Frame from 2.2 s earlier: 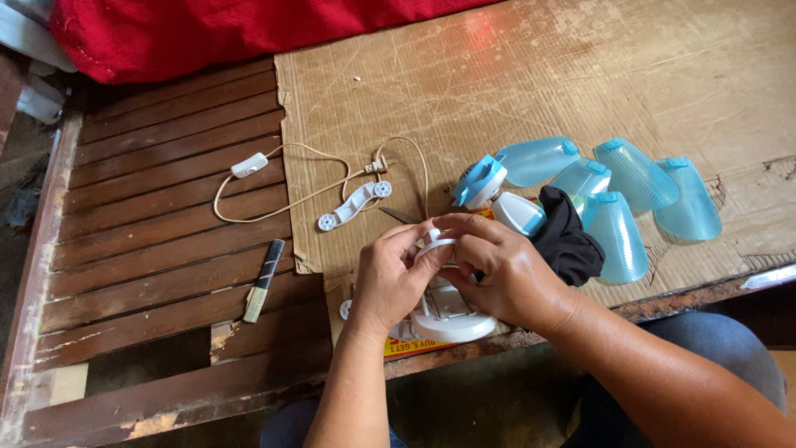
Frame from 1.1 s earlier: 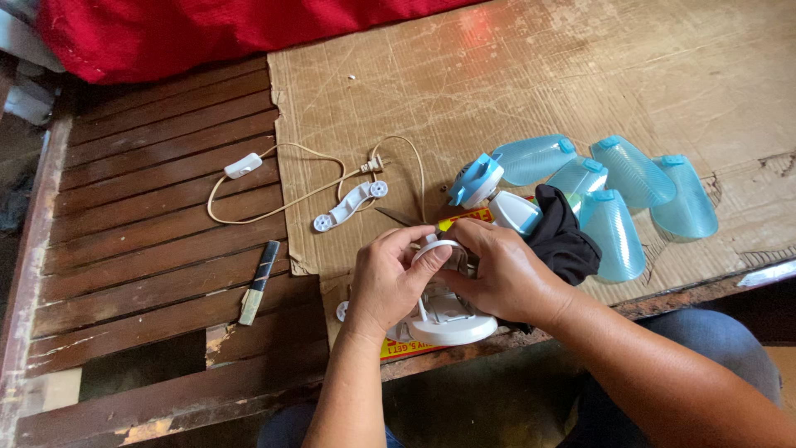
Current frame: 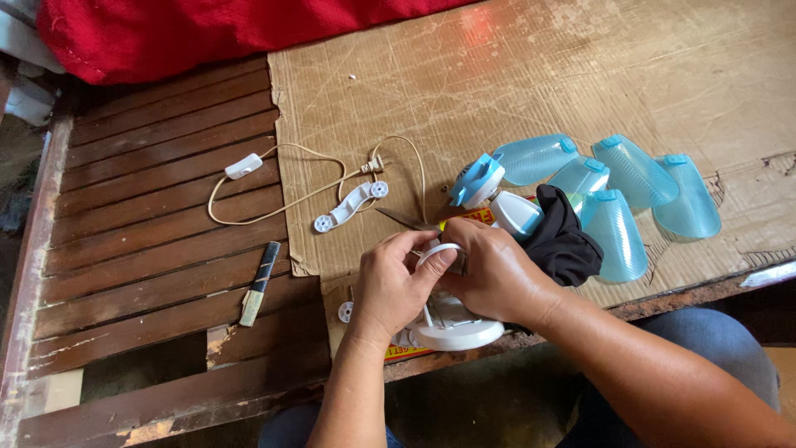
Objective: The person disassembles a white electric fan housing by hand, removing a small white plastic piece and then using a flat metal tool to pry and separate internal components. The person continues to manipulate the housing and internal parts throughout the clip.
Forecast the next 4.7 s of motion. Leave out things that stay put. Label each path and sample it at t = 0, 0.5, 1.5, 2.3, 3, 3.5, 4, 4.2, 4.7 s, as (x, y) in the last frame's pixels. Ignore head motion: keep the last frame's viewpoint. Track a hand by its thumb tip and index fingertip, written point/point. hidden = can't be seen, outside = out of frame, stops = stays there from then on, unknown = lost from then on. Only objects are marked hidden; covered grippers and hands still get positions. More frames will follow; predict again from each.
white plastic fan clamp housing: (451, 306) (428, 283) (408, 257) (418, 260) (418, 256) (423, 260) stops
dark-handled metal knife: (398, 218) (398, 218) (492, 214) (520, 268) (509, 257) (507, 268) (505, 273) stops
left hand: (456, 254)/(433, 235) (411, 241)/(406, 228) (378, 227)/(362, 206) (392, 236)/(369, 211) (392, 232)/(364, 209) (397, 241)/(370, 210) stops
right hand: (434, 275)/(449, 251) (454, 254)/(460, 236) (511, 207)/(498, 201) (614, 279)/(575, 257) (552, 288)/(545, 257) (539, 288)/(533, 262) (538, 294)/(530, 272) (532, 295)/(527, 270) (527, 295)/(519, 270)

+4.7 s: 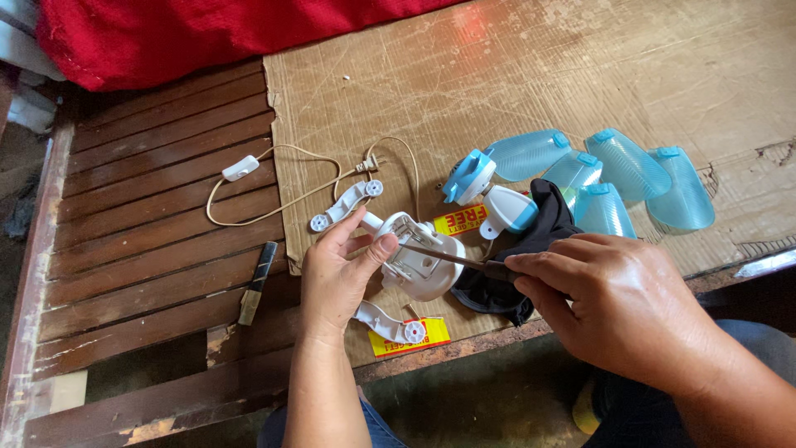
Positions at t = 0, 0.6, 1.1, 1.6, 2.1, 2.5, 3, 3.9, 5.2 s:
dark-handled metal knife: (488, 268) (488, 267) (487, 267) (484, 275) (479, 273) (483, 276) (487, 268) (488, 284) (484, 268)
right hand: (518, 290)/(511, 265) (517, 288)/(513, 265) (515, 293)/(515, 263) (516, 303)/(516, 275) (514, 311)/(512, 273) (517, 316)/(512, 280) (524, 306)/(513, 269) (513, 307)/(507, 282) (521, 301)/(506, 266)

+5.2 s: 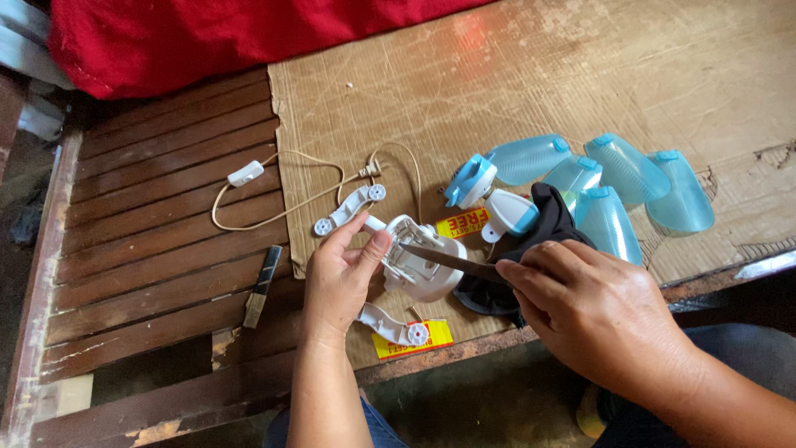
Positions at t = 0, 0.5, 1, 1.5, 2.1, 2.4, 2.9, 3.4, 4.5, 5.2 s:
right hand: (520, 302)/(505, 268) (507, 304)/(501, 273) (514, 301)/(519, 275) (507, 304)/(519, 282) (513, 300)/(512, 276) (531, 306)/(504, 271) (514, 300)/(505, 278) (516, 308)/(507, 271) (518, 294)/(509, 263) (520, 303)/(506, 268)

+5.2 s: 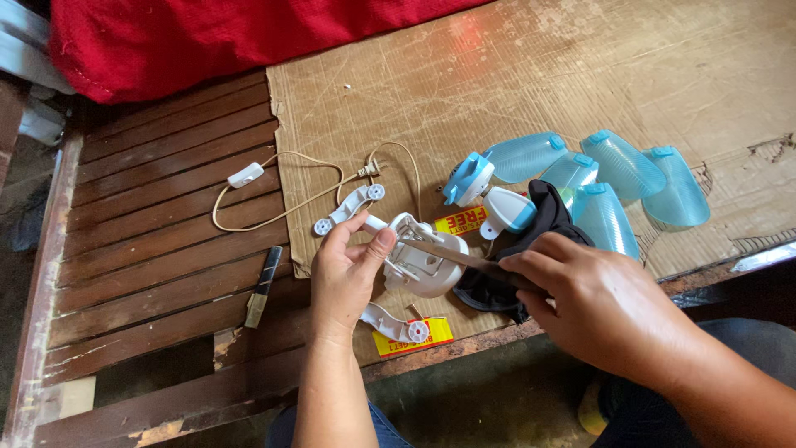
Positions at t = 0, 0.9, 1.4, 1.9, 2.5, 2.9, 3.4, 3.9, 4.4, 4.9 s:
left hand: (390, 234)/(367, 216) (393, 235)/(370, 215) (393, 232)/(368, 214) (395, 232)/(368, 215) (369, 231)/(370, 215) stops
right hand: (520, 299)/(506, 264) (514, 295)/(514, 267) (525, 292)/(506, 262) (506, 298)/(507, 267) (511, 289)/(507, 254) (515, 295)/(498, 267) (515, 287)/(499, 260) (511, 288)/(503, 261) (499, 296)/(501, 285) (522, 293)/(510, 265)

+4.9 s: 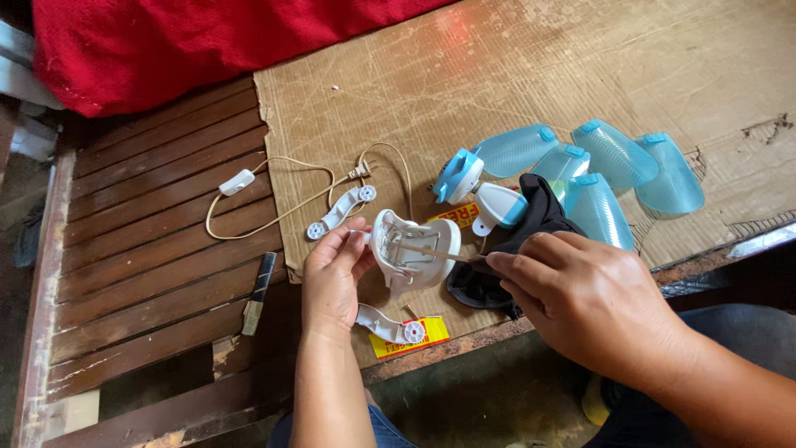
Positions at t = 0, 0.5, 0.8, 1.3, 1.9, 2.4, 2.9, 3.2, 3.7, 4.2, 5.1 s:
right hand: (509, 290)/(495, 263) (527, 309)/(489, 269) (511, 297)/(484, 267) (503, 291)/(479, 267) (505, 283)/(481, 264) (498, 291)/(487, 265) (496, 286)/(492, 256) (511, 294)/(485, 263) (503, 300)/(486, 267) (497, 284)/(497, 259) (495, 292)/(489, 268)

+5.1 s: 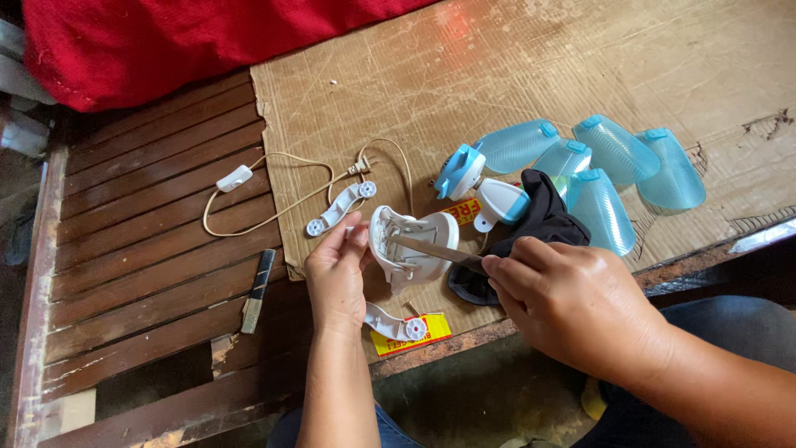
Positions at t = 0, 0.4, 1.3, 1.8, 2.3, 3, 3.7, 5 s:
dark-handled metal knife: (470, 260) (472, 262) (496, 254) (473, 258) (463, 252) (459, 259) (455, 261) (459, 247)
right hand: (496, 289)/(490, 264) (493, 286)/(494, 260) (561, 286)/(525, 262) (540, 303)/(495, 268) (503, 294)/(474, 261) (498, 306)/(469, 266) (498, 305)/(465, 261) (510, 286)/(471, 245)

